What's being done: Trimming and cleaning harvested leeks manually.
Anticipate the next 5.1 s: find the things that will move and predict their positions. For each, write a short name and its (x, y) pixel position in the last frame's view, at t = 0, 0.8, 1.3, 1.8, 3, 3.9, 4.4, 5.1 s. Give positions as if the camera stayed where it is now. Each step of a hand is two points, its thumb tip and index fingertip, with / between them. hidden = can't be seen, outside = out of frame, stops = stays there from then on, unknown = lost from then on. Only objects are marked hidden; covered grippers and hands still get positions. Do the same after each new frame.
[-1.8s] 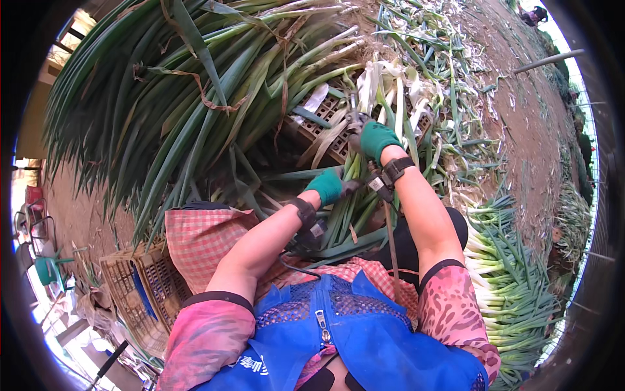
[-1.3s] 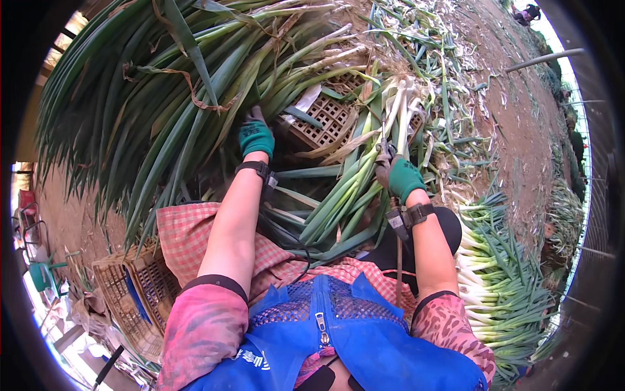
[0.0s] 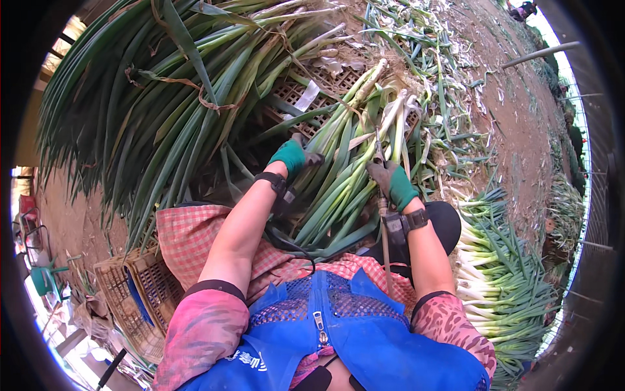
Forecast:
metal air gun with hose: (379, 158) (370, 103) (372, 96) (375, 146) (349, 140) (357, 112) (343, 141) (338, 142)
handful of leeks: (320, 147) (331, 151) (333, 148) (324, 147) (332, 150) (342, 165) (327, 162) (327, 162)
slender leek: hidden hidden hidden hidden hidden hidden (251, 96) (271, 132)
thick leek with loose skin: hidden hidden hidden hidden hidden hidden (216, 78) (234, 85)
left hand: (322, 159)/(301, 143) (329, 150)/(318, 160) (331, 148)/(321, 162) (319, 143)/(299, 136) (329, 154)/(317, 151) (339, 175)/(330, 178) (235, 74)/(212, 53) (259, 118)/(252, 99)
right hand: (366, 178)/(374, 169) (365, 116)/(368, 117) (367, 104)/(372, 105) (368, 161)/(383, 159) (346, 145)/(358, 150) (350, 121)/(362, 127) (342, 156)/(355, 155) (336, 153)/(349, 151)

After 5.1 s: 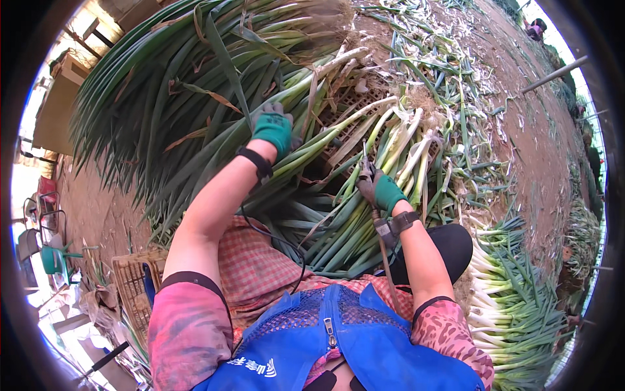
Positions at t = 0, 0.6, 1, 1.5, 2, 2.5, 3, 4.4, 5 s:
metal air gun with hose: (366, 168) (355, 188) (367, 135) (361, 156) (371, 174) (354, 181) (358, 160) (385, 122) (359, 168)
slender leek: (305, 153) (324, 163) (324, 169) (342, 180) (333, 179) hidden hidden hidden hidden
thick leek with loose skin: (273, 106) (279, 114) (279, 114) (279, 114) (293, 125) (314, 142) (316, 142) (319, 150) (329, 161)
left hand: (295, 140)/(289, 121) (323, 174)/(315, 168) (324, 181)/(316, 176) (334, 197)/(325, 190) (289, 139)/(283, 127) (320, 148)/(308, 147) (319, 145)/(304, 148) (320, 143)/(305, 156) (313, 137)/(293, 128)
right hand: (364, 178)/(376, 177) (348, 195)/(355, 198) (361, 143)/(367, 148) (359, 169)/(368, 168) (363, 187)/(373, 191) (345, 188)/(353, 188) (346, 167)/(356, 172) (382, 137)/(386, 135) (362, 175)/(361, 175)

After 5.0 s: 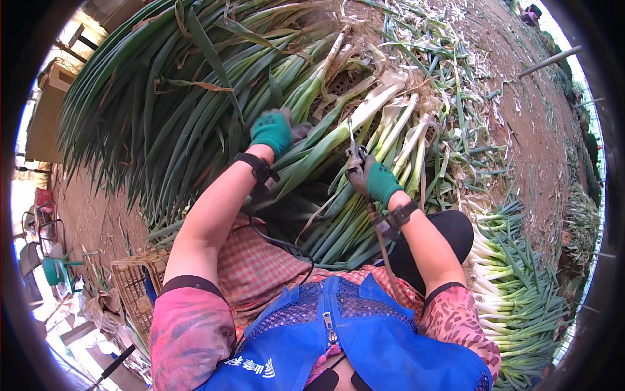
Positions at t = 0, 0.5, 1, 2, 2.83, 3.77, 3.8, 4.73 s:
metal air gun with hose: (355, 156) (357, 164) (354, 164) (358, 136) (358, 106) (386, 106) (386, 109) (378, 160)
bunch of thin leeks: (299, 106) (295, 114) (302, 119) (315, 123) (314, 127) (325, 142) (324, 142) (339, 148)
left hand: (307, 127)/(285, 118) (287, 132)/(283, 122) (306, 138)/(300, 124) (313, 129)/(309, 131) (308, 124)/(299, 128) (332, 154)/(321, 149) (330, 153)/(320, 149) (335, 151)/(324, 154)
right hand: (358, 164)/(357, 164) (348, 169)/(360, 172) (347, 173)/(360, 174) (351, 144)/(356, 146) (352, 109)/(360, 111) (374, 113)/(382, 114) (374, 116)/(383, 116) (363, 172)/(370, 173)

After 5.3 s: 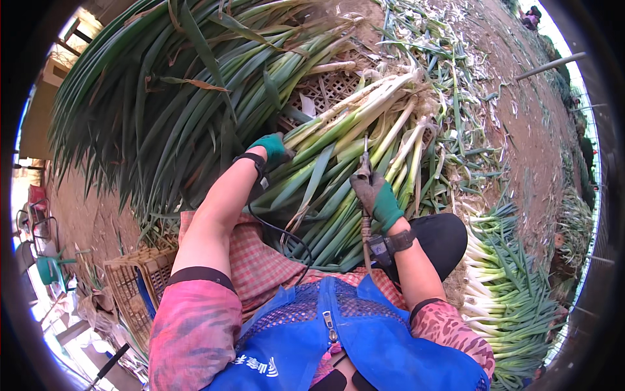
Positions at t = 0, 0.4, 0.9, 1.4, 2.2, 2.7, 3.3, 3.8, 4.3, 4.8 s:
metal air gun with hose: (364, 166) (374, 167) (379, 166) (372, 181) (366, 184) (373, 101) (377, 131) (373, 95) (409, 123) (367, 191)
long leek with tan skin: (291, 141) (288, 128) (317, 97) (339, 156) (348, 170) (352, 171) (356, 176) (357, 176) (394, 187) (379, 207)
left hand: (292, 156)/(280, 138) (282, 149)/(272, 139) (336, 102)/(301, 93) (334, 158)/(317, 139) (338, 152)/(337, 162) (343, 159)/(340, 170) (354, 175)/(340, 175) (352, 177)/(339, 177) (385, 189)/(367, 182) (326, 148)/(315, 140)
right hand: (353, 176)/(361, 181) (362, 176)/(368, 180) (369, 176)/(367, 183) (363, 194)/(368, 194) (360, 195)/(368, 192) (366, 112)/(374, 117) (366, 152)/(374, 148) (366, 110)/(371, 112) (401, 133)/(393, 127) (359, 205)/(363, 199)

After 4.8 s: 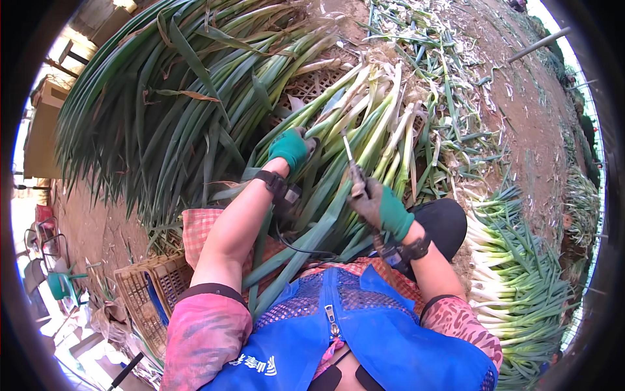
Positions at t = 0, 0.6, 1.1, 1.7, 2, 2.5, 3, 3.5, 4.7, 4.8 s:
metal air gun with hose: (356, 179) (345, 168) (351, 135) (370, 95) (372, 100) (351, 118) (394, 144) hidden hidden hidden
long leek with tan skin: (352, 181) (352, 181) (352, 181) (352, 181) (352, 181) (352, 181) (352, 181) (357, 167) (495, 281) (504, 346)
white-stemmed leek: (308, 145) (311, 146) (313, 144) (331, 151) (331, 151) (325, 149) (316, 146) (316, 146) hidden hidden
pair of leafy leeks: (281, 130) (281, 130) (281, 130) (281, 130) (281, 130) (281, 130) (295, 124) (288, 130) outside outside
left hand: (315, 143)/(306, 138) (323, 144)/(313, 143) (319, 146)/(310, 147) (333, 157)/(322, 159) (334, 160)/(323, 163) (323, 156)/(315, 157) (307, 134)/(297, 131) (283, 138)/(280, 129) outside (334, 32)/outside
right hand: (349, 192)/(354, 188) (336, 186)/(345, 182) (344, 151)/(347, 152) (362, 112)/(364, 112) (360, 118)/(364, 116) (346, 134)/(355, 138) (390, 154)/(398, 149) (353, 140)/(372, 132) (444, 44)/(421, 15) (485, 56)/(461, 13)

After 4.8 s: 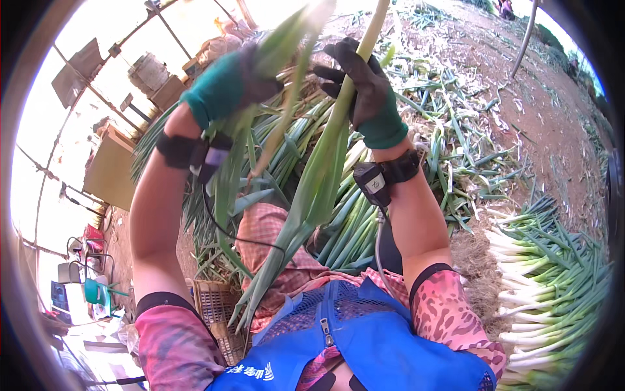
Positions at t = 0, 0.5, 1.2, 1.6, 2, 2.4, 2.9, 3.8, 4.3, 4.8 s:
long leek with tan skin: (330, 147) (342, 205) (347, 180) (342, 188) (335, 197) (335, 197) (335, 197) (335, 197) (335, 197) (330, 209)
pair of leafy leeks: (252, 78) (282, 172) (288, 163) (315, 164) (318, 168) (315, 174) (303, 184) (297, 181) stops
strips of leek skin: hidden hidden hidden (402, 96) (407, 109) (406, 102) (447, 117) (524, 149) (479, 127) hidden
left hand: (281, 87)/(272, 65) (294, 186)/(291, 164) (308, 158)/(305, 163) (332, 174)/(328, 164) (339, 173)/(335, 170) (329, 185)/(326, 178) (328, 192)/(325, 188) (309, 194)/(309, 190) (316, 189)/(310, 186) (318, 182)/(312, 180)
right hand: (345, 65)/(337, 51) (349, 154)/(349, 146) (364, 152)/(363, 146) (346, 140)/(344, 144) (371, 145)/(370, 137) (362, 139)/(360, 124) (466, 111)/(466, 110) (528, 144)/(525, 148) (482, 148)/(487, 146) (359, 196)/(354, 182)

